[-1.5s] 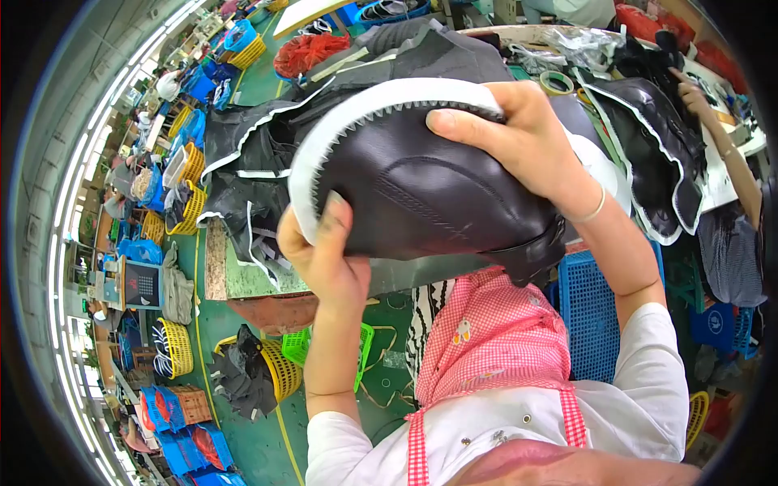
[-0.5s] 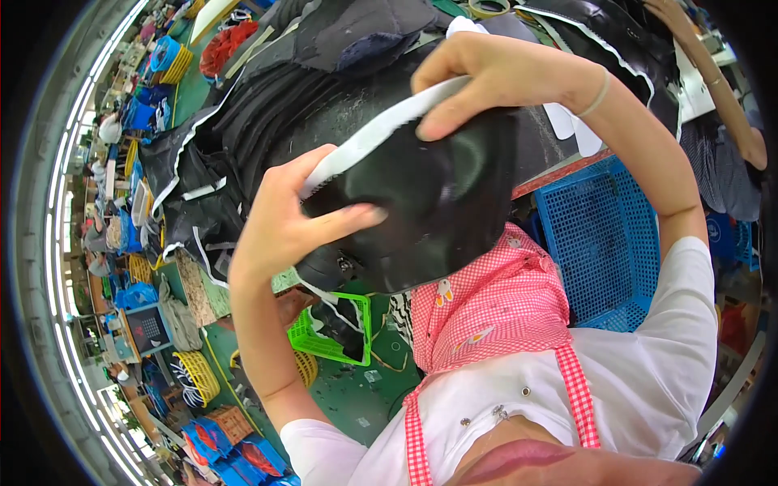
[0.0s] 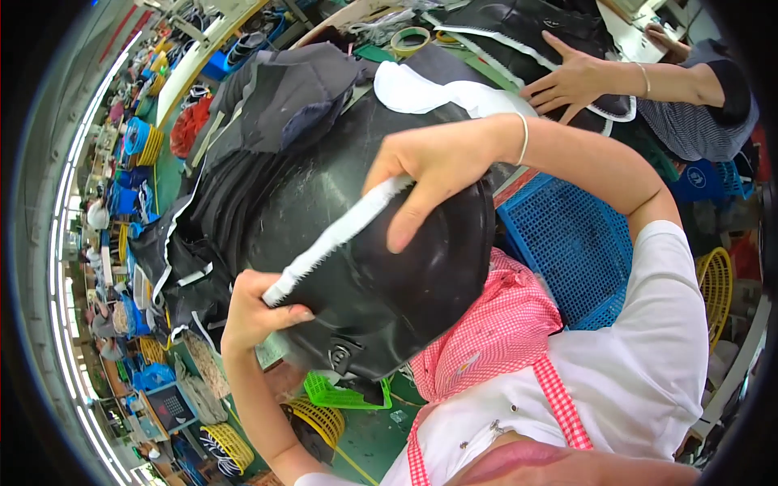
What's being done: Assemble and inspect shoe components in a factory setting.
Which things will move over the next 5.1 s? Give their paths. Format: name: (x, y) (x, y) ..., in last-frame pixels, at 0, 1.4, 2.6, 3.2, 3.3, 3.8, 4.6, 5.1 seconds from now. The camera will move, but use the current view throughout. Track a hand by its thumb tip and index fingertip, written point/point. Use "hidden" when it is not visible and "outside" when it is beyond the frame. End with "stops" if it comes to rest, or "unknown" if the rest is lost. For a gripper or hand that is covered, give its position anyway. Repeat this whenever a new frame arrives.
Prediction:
black leather shoe upper with white trim: (395, 286) (454, 37) (475, 50) stops
white notched half-round stiffener: hidden (501, 104) (491, 125) (510, 141) (508, 149) (501, 150) (453, 86) (440, 73)
left hand: (317, 316)/(303, 295) (430, 170)/(433, 165) (516, 191)/(512, 166) (500, 173)/(495, 157) (497, 175)/(493, 159) (494, 168)/(486, 157) (199, 192)/(181, 174) (184, 229)/(177, 217)
right hand: (394, 255)/(389, 234) (475, 22)/(486, 23) (462, 110)/(463, 89) (504, 101)/(495, 78) (511, 136)/(497, 113) (512, 141)/(510, 132) (506, 65)/(489, 37) (492, 72)/(480, 68)

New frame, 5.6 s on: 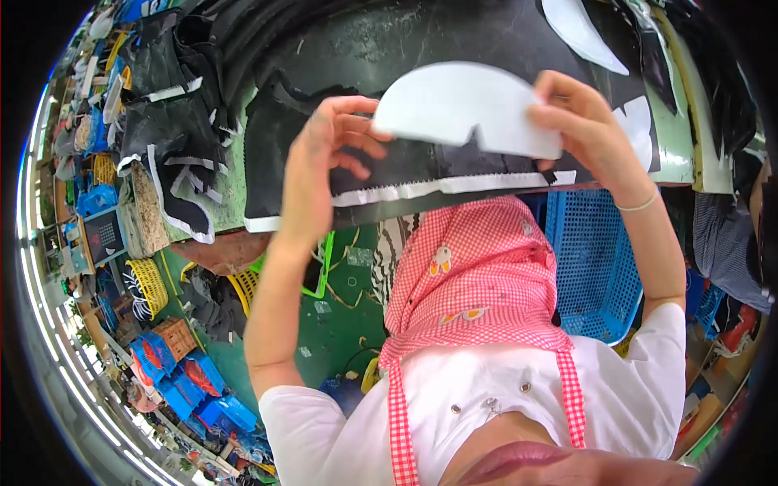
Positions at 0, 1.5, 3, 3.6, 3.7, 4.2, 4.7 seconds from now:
black leather shoe upper with white trim: (395, 164) (392, 144) (338, 82) (355, 135) (355, 135) (368, 124) (397, 43)
white notched half-round stiffener: (468, 109) (458, 161) (412, 53) (412, 53) (412, 53) (412, 53) hidden
white half-moon toe stiffener: (581, 34) (581, 34) (633, 59) (369, 207) (368, 211) (369, 213) (345, 234)
left hand: (359, 129)/(378, 122) (400, 177)/(429, 158) (369, 171)/(368, 125) (269, 177)/(310, 199) (305, 190)/(316, 206) (355, 184)/(335, 184) (404, 41)/(416, 43)
right hand: (539, 107)/(536, 111) (487, 176)/(460, 158) (637, 89)/(615, 66) (414, 184)/(399, 174) (406, 187)/(396, 179) (437, 247)/(414, 209) (518, 118)/(495, 90)

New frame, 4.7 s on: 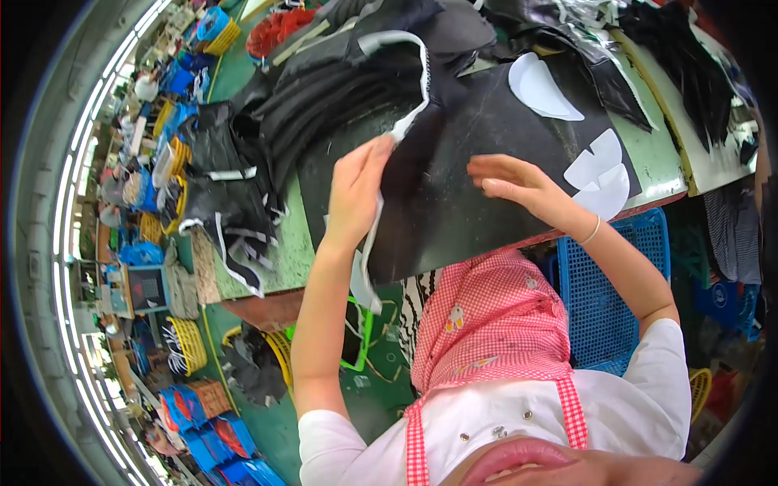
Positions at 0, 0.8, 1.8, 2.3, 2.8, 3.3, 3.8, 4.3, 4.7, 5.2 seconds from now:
black leather shoe upper with white trim: (389, 146) (511, 162) (526, 318) (514, 307) (480, 327) (470, 306) (464, 301) (464, 306) (459, 311) (470, 318)
white half-moon toe stiffener: (362, 282) (546, 279) hidden hidden hidden hidden hidden hidden hidden hidden
dark fur-backed shoe lining: (419, 22) (399, 34) (445, 169) (450, 174) (482, 199) (509, 161) (512, 158) (516, 176) (515, 161) (538, 154)
left hand: (392, 144)/(405, 142) (375, 85)/(380, 47) (477, 242)/(490, 211) (360, 175)/(369, 164) (369, 195)/(375, 180) (385, 246)/(406, 222) (391, 249)/(410, 235) (422, 255)/(412, 247) (414, 254)/(403, 240) (393, 273)/(383, 251)
right hand: (488, 185)/(473, 167) (557, 131)/(542, 120) (521, 327)/(514, 315) (540, 289)/(527, 282) (470, 284)/(456, 262) (456, 241)/(463, 230) (452, 234)/(463, 224) (467, 257)/(476, 252) (473, 263)/(493, 244) (494, 263)/(532, 240)

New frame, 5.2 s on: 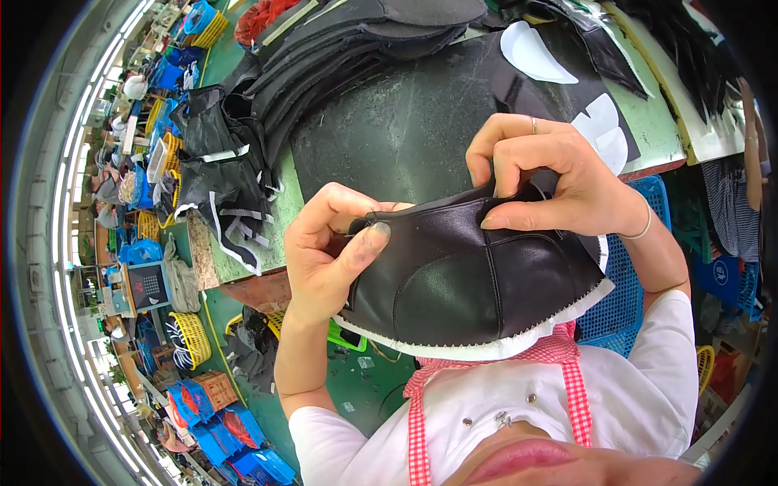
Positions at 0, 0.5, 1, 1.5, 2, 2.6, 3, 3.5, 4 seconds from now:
black leather shoe upper with white trim: (468, 277) (485, 284) (450, 306) (439, 319) (447, 316) (426, 295) (482, 279) (454, 271) (485, 252)
dark fur-backed shoe lining: (529, 97) (513, 116) (502, 118) (490, 121) (491, 145) (499, 153) (502, 140) (494, 144) (502, 141)
left hand: (384, 235)/(373, 213) (443, 254)/(417, 222) (409, 271)/(394, 251) (384, 291)/(384, 263) (368, 300)/(398, 264) (405, 259)/(410, 236) (443, 258)/(439, 225) (449, 249)/(452, 223) (471, 229)/(453, 217)
right hand: (491, 221)/(530, 196) (475, 242)/(508, 215) (519, 241)/(545, 209) (524, 251)/(550, 216) (524, 266)/(545, 227) (531, 213)/(550, 179) (516, 223)/(534, 185) (539, 189)/(558, 169) (524, 194)/(550, 178)

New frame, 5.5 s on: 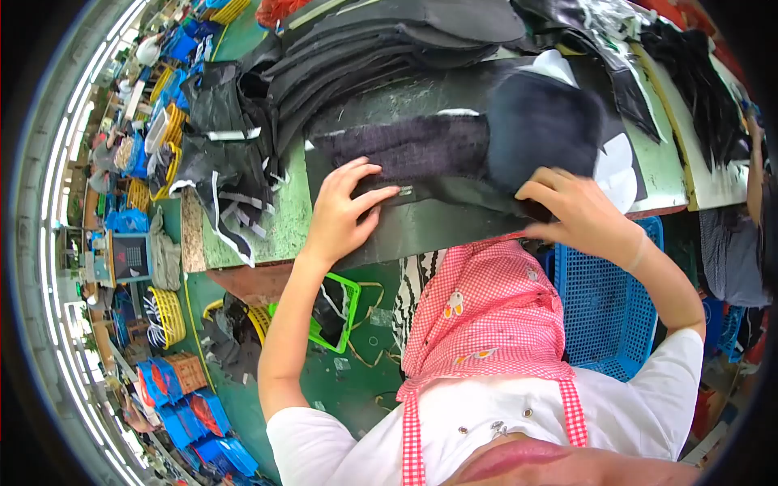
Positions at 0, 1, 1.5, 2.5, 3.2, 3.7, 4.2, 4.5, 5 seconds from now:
black leather shoe upper with white trim: (456, 192) (452, 177) (455, 153) (459, 173) (447, 179) (452, 181) (510, 216) (512, 210) (432, 96)
dark fur-backed shoe lining: (480, 143) (461, 147) (466, 152) (469, 163) (453, 164) (452, 170) (524, 187) (488, 142) (495, 149)
left hand: (374, 205)/(386, 187) (418, 209)/(438, 168) (447, 208)/(457, 213) (428, 217)/(477, 229) (426, 164)/(421, 128) (448, 237)/(486, 200) (490, 208)/(484, 181) (466, 180)/(441, 162) (344, 32)/(336, 14)
right hand: (540, 223)/(540, 202) (576, 105)/(578, 104) (539, 173)/(539, 138) (543, 168)/(554, 156) (496, 228)/(471, 184) (514, 226)/(523, 167) (559, 211)/(562, 186) (567, 182)/(568, 163) (583, 162)/(503, 122)

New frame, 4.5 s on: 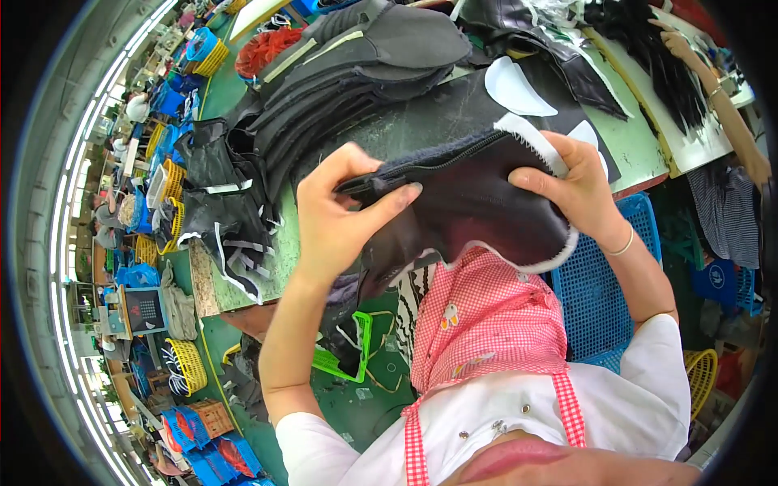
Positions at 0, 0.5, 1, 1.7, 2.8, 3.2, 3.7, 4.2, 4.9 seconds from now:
black leather shoe upper with white trim: (462, 213) (379, 128) (447, 235) (465, 246) (580, 69) (498, 22) stops
black leather shoe upper with white trim: (225, 207) (225, 207) (225, 207) (225, 207) (225, 207) (225, 207) (225, 207) (220, 231) (290, 172)
white notched half-round stiffener: (582, 175) (582, 175) (582, 175) (582, 175) (582, 175) (574, 159) (638, 107) (556, 107) (520, 59)
left hand: (412, 194)/(389, 184) (291, 94)/(285, 78) (419, 248)/(426, 87) (389, 257)/(391, 229) (448, 123)/(461, 115) (531, 189)/(551, 154) (550, 192)/(558, 155) (197, 269)/(192, 265) (200, 174)/(210, 158)
right hand: (511, 176)/(512, 159) (514, 154)/(443, 137) (467, 239)/(447, 192) (452, 187)/(454, 195) (605, 47)/(596, 51) (585, 183)/(577, 131) (664, 123)/(663, 102) (588, 104)/(565, 91) (555, 81)/(537, 72)

